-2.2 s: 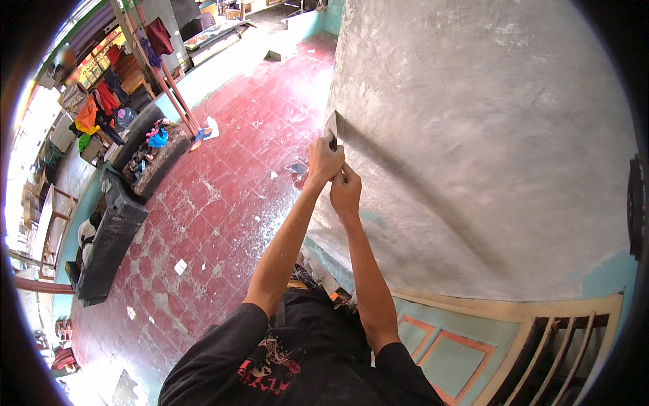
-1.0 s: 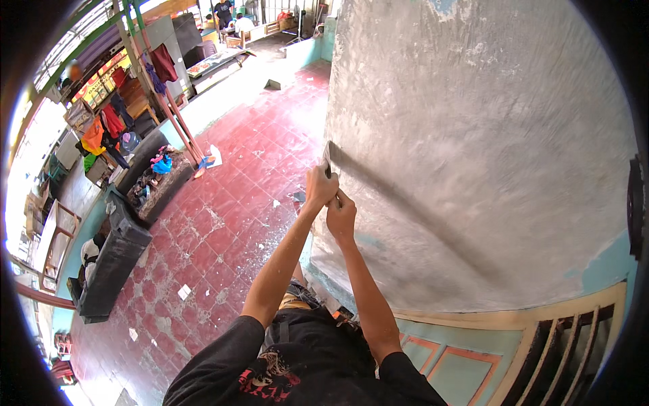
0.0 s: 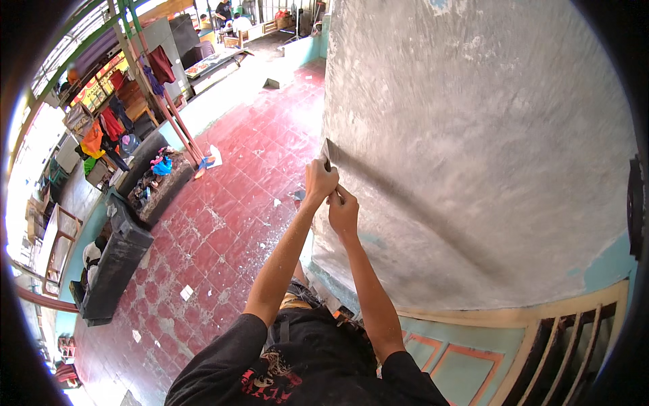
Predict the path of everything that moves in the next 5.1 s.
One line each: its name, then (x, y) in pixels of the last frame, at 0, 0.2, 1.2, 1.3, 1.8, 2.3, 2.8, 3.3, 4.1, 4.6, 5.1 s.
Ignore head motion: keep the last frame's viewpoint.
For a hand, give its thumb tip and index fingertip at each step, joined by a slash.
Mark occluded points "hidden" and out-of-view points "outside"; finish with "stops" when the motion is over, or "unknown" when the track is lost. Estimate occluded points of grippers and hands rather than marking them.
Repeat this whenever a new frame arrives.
metal putty scraper with pale handle: (328, 160) (330, 165) (341, 132) (337, 124) (338, 125) (335, 126) (341, 125) (336, 117) (342, 122) (349, 129) (335, 115)
left hand: (330, 168)/(327, 169) (331, 172)/(328, 172) (342, 142)/(337, 116) (339, 134)/(334, 110) (338, 133)/(333, 109) (338, 138)/(334, 115) (341, 133)/(336, 109) (340, 131)/(336, 111) (345, 134)/(343, 123) (352, 140)/(346, 126) (340, 121)/(336, 118)
right hand: (333, 192)/(328, 186) (336, 194)/(331, 190) (344, 173)/(338, 165) (342, 166)/(334, 159) (339, 163)/(332, 160) (339, 166)/(332, 164) (342, 163)/(333, 160) (340, 159)/(330, 156) (347, 166)/(338, 160) (352, 170)/(343, 164) (346, 153)/(338, 154)

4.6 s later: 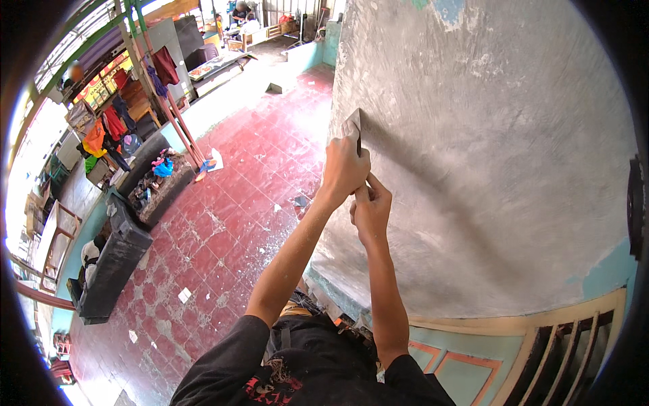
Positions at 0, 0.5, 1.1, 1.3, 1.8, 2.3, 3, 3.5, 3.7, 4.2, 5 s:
metal putty scraper with pale handle: (356, 140) (343, 125) (368, 172) (363, 234) (353, 269) (355, 267) (356, 272) (354, 270) (351, 271) (356, 270) (360, 269)
left hand: (358, 151)/(353, 136) (347, 131)/(343, 129) (371, 182)/(364, 158) (371, 241)/(364, 229) (351, 268)/(354, 269) (361, 282)/(364, 281) (321, 238)/(335, 235) (359, 275)/(358, 278) (352, 263)/(348, 265) (342, 259)/(336, 240) (355, 300)/(374, 277)
right hand: (358, 180)/(349, 174) (352, 163)/(344, 164) (363, 209)/(363, 199) (359, 255)/(363, 244) (351, 298)/(347, 291) (351, 296)/(348, 301) (353, 303)/(348, 308) (352, 301)/(346, 308) (350, 302)/(345, 309) (354, 299)/(349, 308) (363, 296)/(356, 305)

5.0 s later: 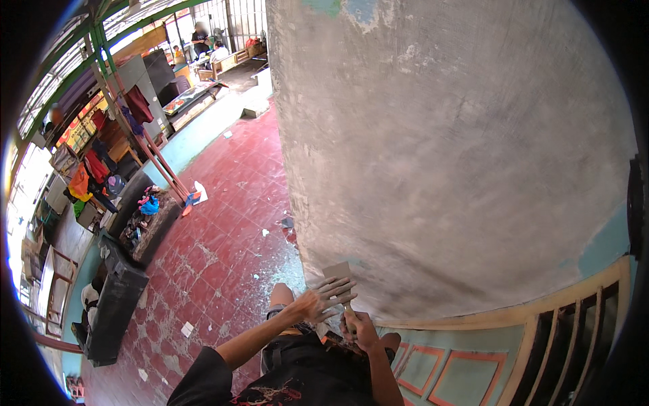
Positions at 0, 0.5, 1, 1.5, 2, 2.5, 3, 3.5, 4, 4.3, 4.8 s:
metal putty scraper with pale handle: (341, 286) (349, 287) (369, 297) (387, 201) (394, 104) (389, 69) (399, 105) (400, 110) (391, 94) stops
left hand: (340, 316)/(355, 292) (347, 289)/(343, 263) (336, 322)/(331, 320) (371, 174)/(381, 188) (376, 72)/(398, 93) (368, 34)/(390, 60) (380, 68)/(398, 86) (379, 65)/(393, 94) (375, 52)/(387, 84) (374, 49)/(388, 82) (368, 53)/(382, 83)
right hand: (347, 312)/(343, 321) (352, 312)/(347, 321) (359, 317)/(357, 315) (379, 250)/(376, 224) (393, 154)/(381, 132) (388, 117)/(371, 104) (390, 165)/(379, 147) (365, 190)/(374, 157) (378, 145)/(363, 131) (377, 143)/(360, 133) (378, 144)/(358, 134)

